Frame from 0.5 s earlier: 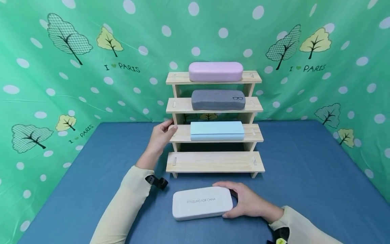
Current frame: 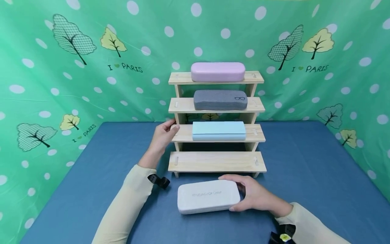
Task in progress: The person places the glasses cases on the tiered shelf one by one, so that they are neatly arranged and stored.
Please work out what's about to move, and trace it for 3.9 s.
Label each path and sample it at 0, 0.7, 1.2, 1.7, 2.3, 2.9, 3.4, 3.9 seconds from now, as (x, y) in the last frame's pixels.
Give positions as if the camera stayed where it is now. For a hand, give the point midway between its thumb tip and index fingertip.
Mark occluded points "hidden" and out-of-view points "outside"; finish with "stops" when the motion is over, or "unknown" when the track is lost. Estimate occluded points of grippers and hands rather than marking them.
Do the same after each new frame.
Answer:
white glasses case: (208, 197) (217, 172) (216, 162) stops
right hand: (222, 193) (231, 171) (229, 162) (227, 159) stops

